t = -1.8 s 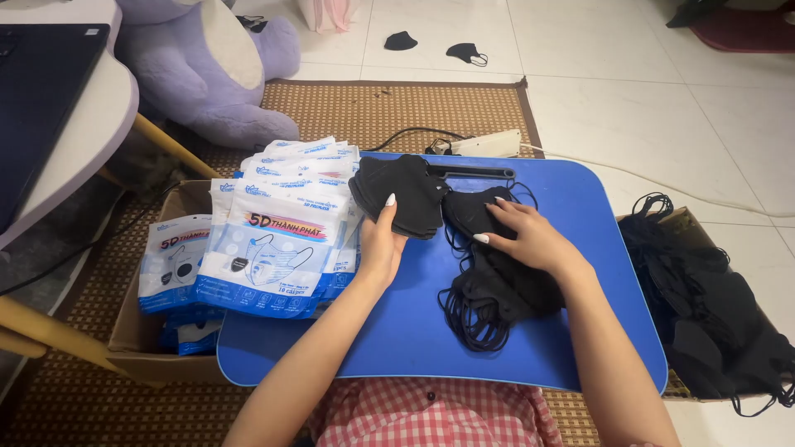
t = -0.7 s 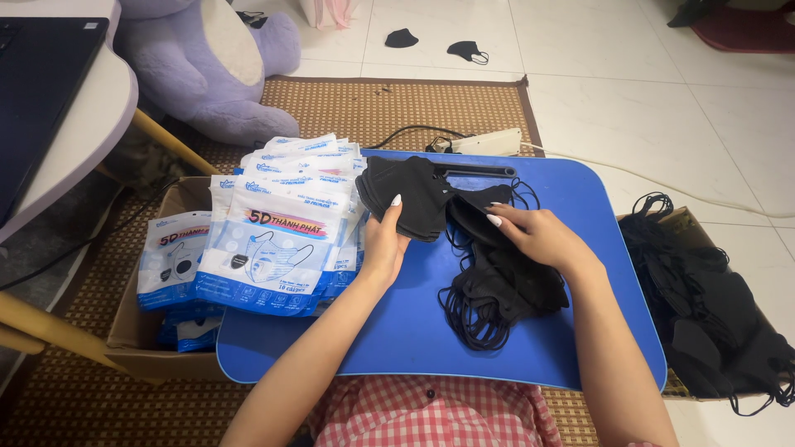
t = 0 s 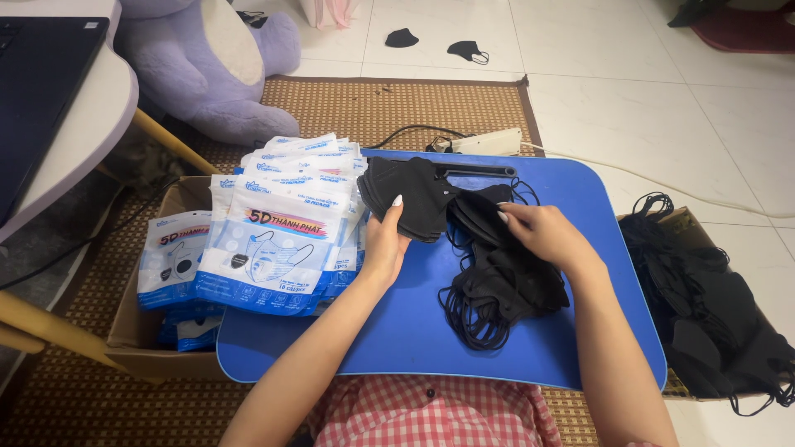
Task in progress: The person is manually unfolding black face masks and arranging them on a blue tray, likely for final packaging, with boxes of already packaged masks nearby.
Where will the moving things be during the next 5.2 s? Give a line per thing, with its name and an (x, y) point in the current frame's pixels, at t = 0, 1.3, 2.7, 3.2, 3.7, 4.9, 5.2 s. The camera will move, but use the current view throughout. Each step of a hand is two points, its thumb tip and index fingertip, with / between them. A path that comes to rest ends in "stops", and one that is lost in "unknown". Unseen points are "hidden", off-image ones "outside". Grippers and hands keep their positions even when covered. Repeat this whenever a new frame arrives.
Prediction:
stack of black face masks: (405, 195) (404, 196) (421, 198) (394, 190) stops
single black face mask: (482, 209) (421, 196) hidden hidden hidden hidden hidden
left hand: (403, 194)/(393, 194) (400, 193)/(395, 191) (410, 196)/(412, 196) (391, 194)/(378, 194) stops
right hand: (509, 220)/(501, 209) (479, 235)/(486, 202) (454, 231)/(433, 214) (473, 237)/(477, 207) (479, 232)/(481, 207) (481, 238)/(483, 206) (486, 237)/(484, 211)

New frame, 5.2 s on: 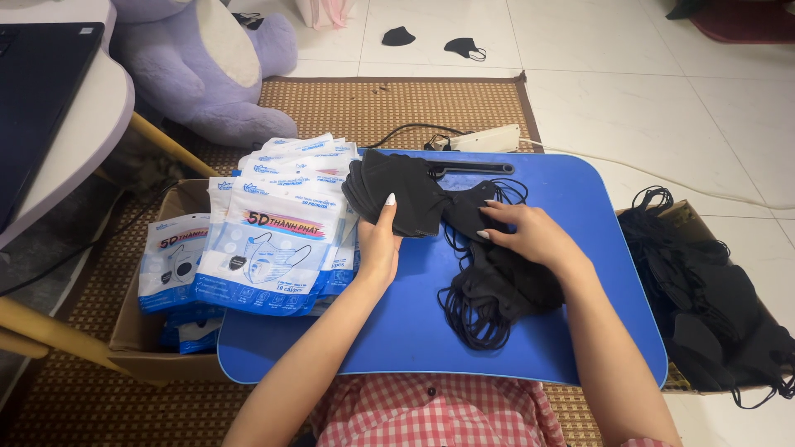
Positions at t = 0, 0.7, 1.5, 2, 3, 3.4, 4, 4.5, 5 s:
stack of black face masks: (395, 191) (396, 191) (413, 195) (452, 220) (404, 195) (424, 201) (457, 222) (452, 214) (455, 225)
single black face mask: (472, 206) (473, 205) (419, 192) hidden hidden hidden hidden hidden hidden
left hand: (393, 194)/(378, 191) (393, 194)/(379, 191) (407, 196)/(408, 191) (462, 256)/(437, 208) (399, 201)/(401, 195) (412, 201)/(406, 191) (427, 239)/(424, 207) (433, 241)/(421, 206) (432, 243)/(425, 200)
right hand: (486, 235)/(483, 209) (497, 237)/(488, 210) (433, 243)/(430, 216) (432, 255)/(461, 177) (484, 229)/(491, 198) (442, 239)/(441, 225) (474, 241)/(490, 216) (483, 239)/(482, 221) (483, 240)/(476, 213)

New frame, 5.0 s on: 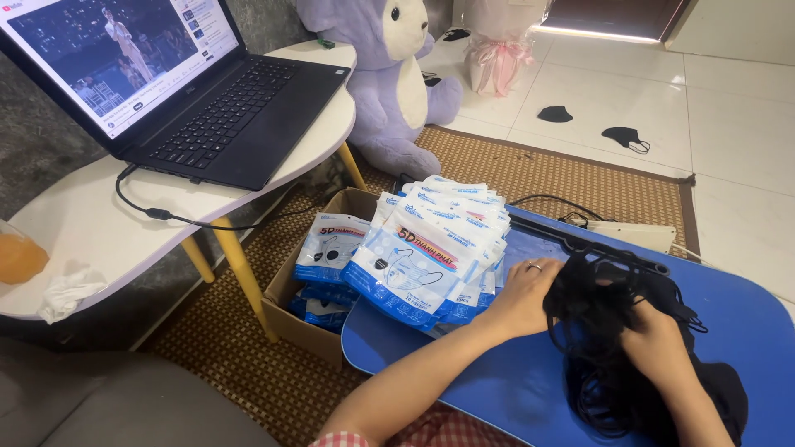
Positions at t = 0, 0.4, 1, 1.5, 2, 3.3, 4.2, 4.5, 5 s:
stack of black face masks: (591, 302) (587, 301) (586, 278) (558, 260) (610, 290) (584, 268) stops
left hand: (564, 311)/(569, 267) (553, 291)/(552, 250) (570, 286)/(588, 291) (551, 270)/(553, 274) (586, 311)/(596, 284) (577, 285)/(581, 268) (566, 276)/(574, 270) (558, 273)/(570, 267) (554, 271)/(569, 268)
right hand: (617, 328)/(615, 297) (616, 324)/(606, 293) (634, 283)/(593, 294) (646, 293)/(661, 270) (570, 309)/(613, 262) (571, 309)/(592, 262) (582, 308)/(618, 262) (629, 303)/(623, 263) (598, 306)/(620, 266)

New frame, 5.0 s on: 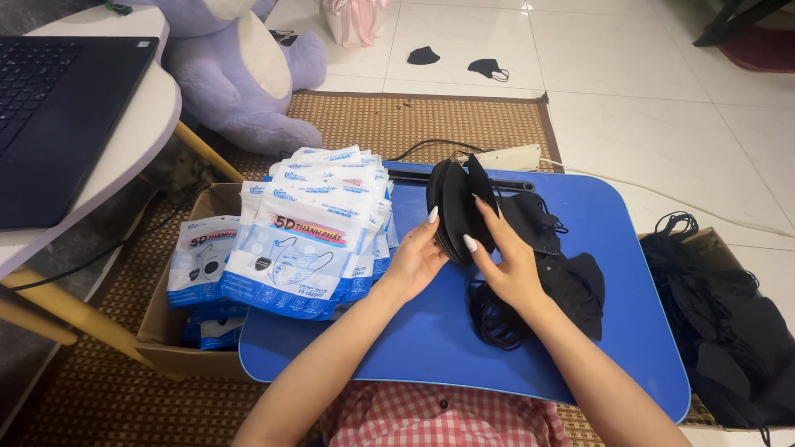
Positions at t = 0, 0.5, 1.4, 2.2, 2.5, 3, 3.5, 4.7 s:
right hand: (470, 241)/(479, 199) (481, 236)/(489, 193) (453, 257)/(477, 198) (495, 240)/(483, 204) (467, 247)/(483, 198) (488, 238)/(496, 191) (496, 238)/(477, 203) (497, 234)/(500, 189)

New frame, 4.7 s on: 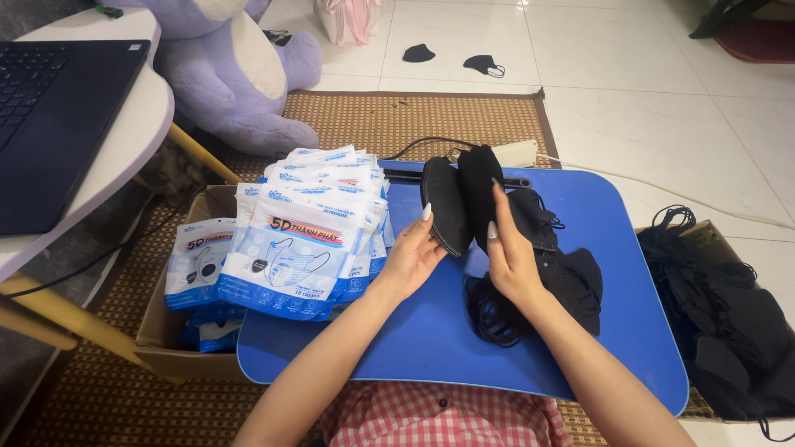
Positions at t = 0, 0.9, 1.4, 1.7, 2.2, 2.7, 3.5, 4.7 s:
left hand: (428, 213)/(442, 207) (433, 214)/(448, 211) (433, 214)/(449, 207) (434, 214)/(449, 207) (434, 214)/(447, 205) (437, 215)/(447, 204) (436, 215)/(447, 202) (427, 233)/(424, 199)
right hand: (494, 231)/(496, 186) (453, 251)/(480, 191) (488, 232)/(482, 193) (462, 245)/(476, 196) (479, 238)/(479, 194) (478, 238)/(477, 195) (490, 235)/(486, 191) (484, 238)/(490, 235)

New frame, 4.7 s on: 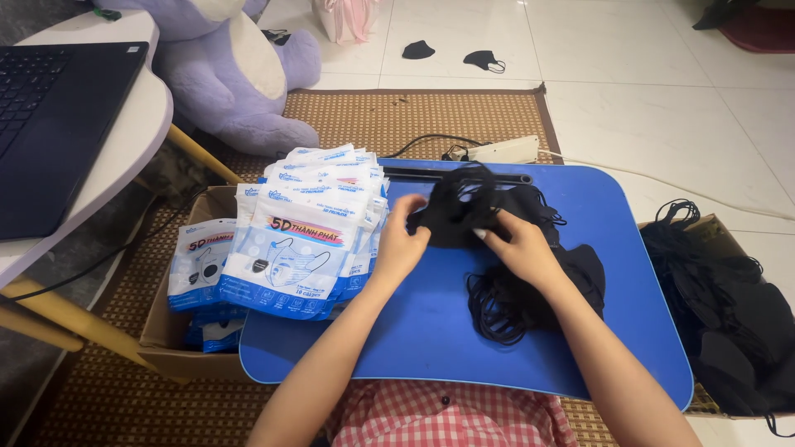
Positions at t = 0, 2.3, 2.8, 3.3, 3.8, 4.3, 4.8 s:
stack of black face masks: (457, 211) (452, 212) (455, 212) (459, 208) (461, 198) (457, 193) (463, 217)
right hand: (484, 235)/(489, 232) (487, 234)/(484, 215) (488, 235)/(487, 216) (491, 221)/(485, 207) (490, 221)/(486, 203) (502, 218)/(514, 198) (471, 227)/(479, 183)

